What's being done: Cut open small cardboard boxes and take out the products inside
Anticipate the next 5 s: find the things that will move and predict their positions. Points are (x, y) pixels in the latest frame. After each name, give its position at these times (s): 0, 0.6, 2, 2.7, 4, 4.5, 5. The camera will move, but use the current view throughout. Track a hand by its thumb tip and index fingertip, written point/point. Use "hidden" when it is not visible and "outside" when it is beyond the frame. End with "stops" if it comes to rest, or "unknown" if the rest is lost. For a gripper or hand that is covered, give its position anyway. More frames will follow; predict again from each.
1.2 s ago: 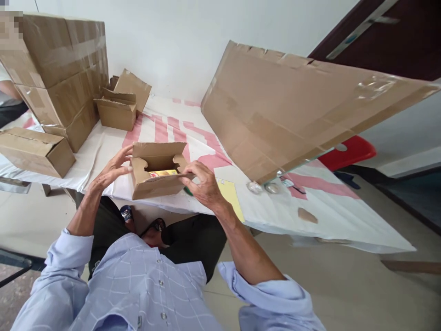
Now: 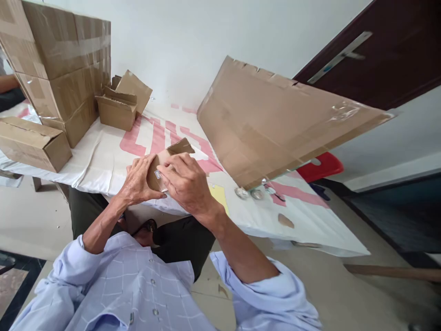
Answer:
small cardboard box: (165, 167) (168, 167) (168, 166) (174, 165) (150, 165) hidden hidden
left hand: (162, 196)/(158, 154) (167, 197)/(163, 155) (163, 192)/(159, 152) (168, 193)/(167, 152) (136, 185)/(126, 151) unknown
right hand: (167, 170)/(158, 173) (164, 169)/(161, 175) (184, 154)/(178, 160) (169, 166)/(165, 172) (236, 181)/(237, 185) (225, 180)/(223, 181) (222, 180)/(220, 181)

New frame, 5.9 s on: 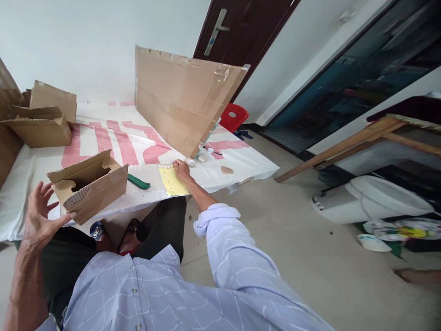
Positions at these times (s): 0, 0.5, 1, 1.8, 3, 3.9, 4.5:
small cardboard box: (91, 188) (89, 195) (82, 211) (70, 213) (69, 204) (85, 210) (80, 184)
yellow snack box: hidden hidden hidden (89, 216) (91, 203) (101, 207) (91, 146)
left hand: (76, 213)/(45, 181) (75, 216)/(64, 185) (76, 213)/(67, 181) (58, 201)/(65, 185) unknown
right hand: (175, 164)/(171, 166) (131, 168)/(128, 169) (114, 208)/(113, 210) (107, 221)/(106, 224) (102, 201)/(105, 205) (107, 209)/(101, 203) (102, 151)/(102, 136)

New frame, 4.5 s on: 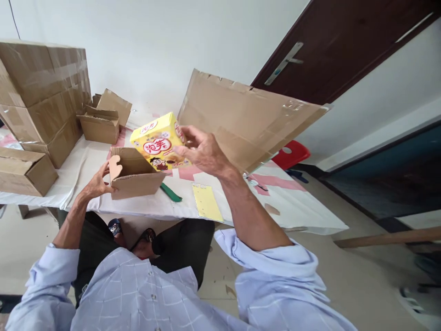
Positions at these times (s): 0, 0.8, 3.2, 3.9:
small cardboard box: (134, 174) (128, 146) stops
yellow snack box: (158, 143) (143, 178) (152, 155) (148, 166)
left hand: (119, 190)/(116, 159) (132, 185)/(131, 170) unknown
right hand: (168, 150)/(167, 138) (158, 177)/(153, 166) (164, 169)/(160, 158) (158, 176)/(154, 167)

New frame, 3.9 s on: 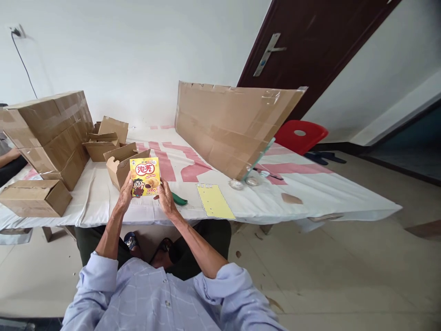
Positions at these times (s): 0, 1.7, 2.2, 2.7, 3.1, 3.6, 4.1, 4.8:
small cardboard box: (123, 165) (123, 165) (123, 165) (126, 166) (124, 167) (112, 180) (116, 181) (112, 174)
yellow snack box: (145, 177) (95, 156) (101, 154) (108, 151) stops
left hand: (134, 178)/(133, 171) (98, 167)/(91, 162) unknown
right hand: (158, 184)/(155, 177) (149, 181)/(152, 169) (146, 174)/(152, 161) (145, 179)/(148, 171) (146, 186)/(151, 179) (153, 181)/(153, 176) (143, 184)/(140, 174) (131, 191)/(130, 175)

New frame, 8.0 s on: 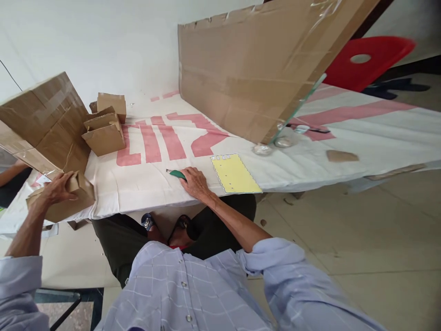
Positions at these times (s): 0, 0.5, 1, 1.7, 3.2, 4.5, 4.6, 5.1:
green utility knife: (177, 174) (177, 178) (177, 180) (180, 185) (188, 187) hidden hidden hidden
small cardboard box: (63, 199) (136, 181) (139, 183) (150, 185) (159, 184) (141, 184) (142, 184) (145, 183)
left hand: (79, 195)/(76, 177) (152, 184)/(145, 158) (125, 196)/(111, 173) (136, 201)/(121, 187) (147, 210)/(135, 182) (154, 207)/(128, 178) (155, 205)/(129, 178) (158, 204)/(133, 178)
right hand: (181, 179)/(179, 174) (183, 181)/(181, 176) (184, 182)/(181, 178) (184, 184)/(182, 179) (190, 185)/(187, 183) (141, 186)/(136, 187) (143, 184)/(138, 185) (142, 183)/(142, 184)

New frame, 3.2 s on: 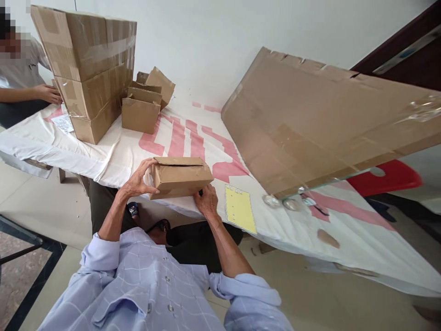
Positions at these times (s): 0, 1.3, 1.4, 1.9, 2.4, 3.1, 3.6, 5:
small cardboard box: (181, 177) (170, 168) stops
left hand: (160, 194)/(160, 163) (170, 194)/(161, 156) (172, 193)/(162, 156) (176, 193)/(166, 157) stops
right hand: (197, 192)/(195, 189) (180, 168)/(172, 167) (181, 168)/(173, 167) (178, 166)/(174, 168) (179, 167)/(175, 172) (178, 165)/(174, 169) stops

